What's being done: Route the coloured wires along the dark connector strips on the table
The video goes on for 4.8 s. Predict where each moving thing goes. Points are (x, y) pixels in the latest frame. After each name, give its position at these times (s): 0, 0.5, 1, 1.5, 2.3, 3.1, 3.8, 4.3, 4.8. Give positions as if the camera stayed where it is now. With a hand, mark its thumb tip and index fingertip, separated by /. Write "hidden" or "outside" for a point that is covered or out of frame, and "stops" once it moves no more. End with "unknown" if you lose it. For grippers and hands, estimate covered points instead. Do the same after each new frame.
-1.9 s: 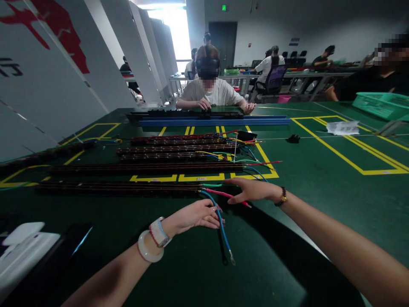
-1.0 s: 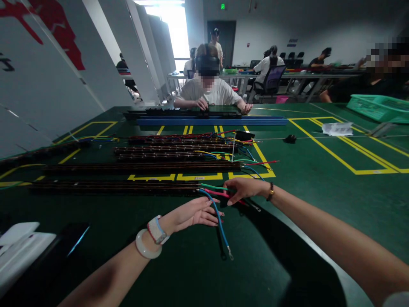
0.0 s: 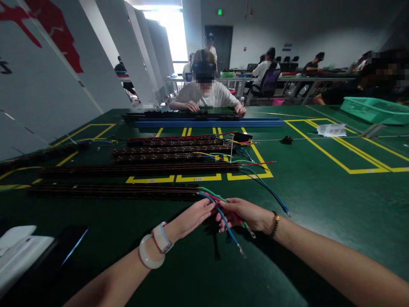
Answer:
left hand: (216, 206)/(222, 204) (216, 205)/(222, 203) (216, 196)/(223, 199) unknown
right hand: (218, 203)/(216, 211) (219, 204)/(223, 208) (224, 196)/(227, 198) (224, 202)/(220, 195) (225, 228)/(230, 214) (243, 186)/(247, 186) (238, 184)/(240, 182) (230, 215)/(219, 210) (216, 196)/(214, 194)

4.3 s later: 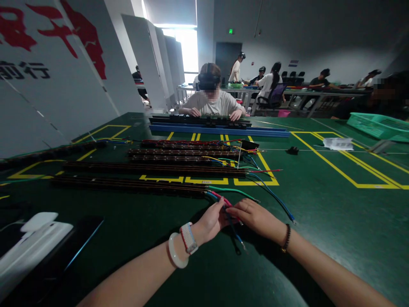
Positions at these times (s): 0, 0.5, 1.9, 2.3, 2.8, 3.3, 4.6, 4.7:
dark connector strip with coloured wires: (131, 185) (131, 184) (135, 185) (131, 187) (122, 186) (128, 185) (156, 180) (156, 180)
left hand: (224, 200)/(229, 206) (226, 204)/(230, 208) (223, 212)/(222, 218) (223, 215)/(219, 223) (227, 222)/(224, 236) (228, 224)/(223, 237) (226, 219)/(223, 234) (226, 218)/(223, 234)
right hand: (237, 217)/(227, 212) (226, 197)/(223, 195) (239, 192)/(233, 190) (239, 192)/(233, 190) (224, 185)/(223, 181) (216, 203)/(223, 196) (233, 160)/(234, 150) (226, 155)/(228, 144)

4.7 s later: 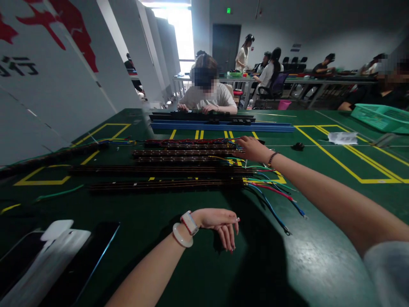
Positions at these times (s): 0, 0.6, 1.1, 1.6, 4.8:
right hand: (234, 155)/(235, 144) (218, 142)/(223, 140) (216, 147)/(218, 135) (223, 188)/(223, 176) unknown

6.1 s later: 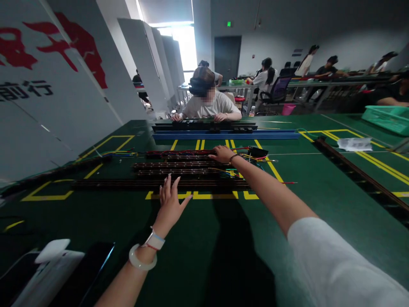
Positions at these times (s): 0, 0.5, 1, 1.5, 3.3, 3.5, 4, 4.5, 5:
long dark connector strip with wires and white cable tie: (160, 185) (162, 182) (180, 192) (189, 203) (355, 232) (359, 232) (357, 233) (335, 246) (257, 234)
bunch of dark copper connector strips with wires: (189, 164) (190, 164) (202, 173) (211, 180) (380, 203) (374, 200) (387, 204) (370, 206) (370, 206)
left hand: (190, 197)/(180, 179) (192, 191)/(191, 170) (206, 207)/(207, 179) (212, 219)/(212, 188) (379, 262)/(400, 235) (392, 259)/(407, 227) (384, 268)/(397, 232) (381, 304)/(381, 261) (302, 277)/(299, 240)
right hand: (209, 158)/(214, 152) (209, 156)/(215, 155) (220, 168)/(225, 165) (231, 176)/(236, 173) unknown

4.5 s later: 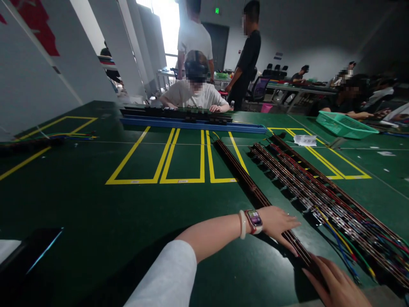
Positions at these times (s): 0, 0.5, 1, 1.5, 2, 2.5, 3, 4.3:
long dark connector strip with wires and white cable tie: (272, 213) (216, 206) (149, 199) (101, 194) (77, 195) (82, 199) (74, 198) (79, 196)
left hand: (295, 250)/(301, 222) (245, 239)/(249, 213) (168, 209)/(172, 190) (128, 199)/(135, 183) (104, 198)/(111, 180) (167, 225)/(172, 220) (196, 200)/(206, 206) (193, 201)/(198, 206)
right hand: (310, 276)/(309, 256) (259, 249)/(260, 231) (181, 211)/(181, 199) (175, 202)/(175, 187) (206, 211)/(211, 202) (205, 204)/(199, 210) (192, 207)/(196, 211) (201, 220)/(201, 214)

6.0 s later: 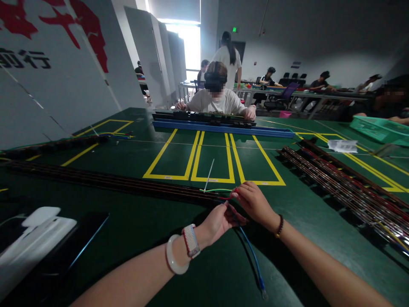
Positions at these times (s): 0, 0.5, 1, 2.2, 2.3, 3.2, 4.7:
left hand: (231, 204)/(236, 209) (231, 207)/(233, 210) (231, 203)/(235, 212) (232, 217)/(227, 229) (232, 218)/(228, 229) (237, 221)/(243, 220) (234, 205)/(236, 209)
right hand: (234, 194)/(234, 198) (220, 182)/(217, 186) (237, 191)/(234, 190) (236, 191)/(234, 203) (233, 200)/(229, 198) (230, 213)/(238, 214) (234, 223)/(234, 221)

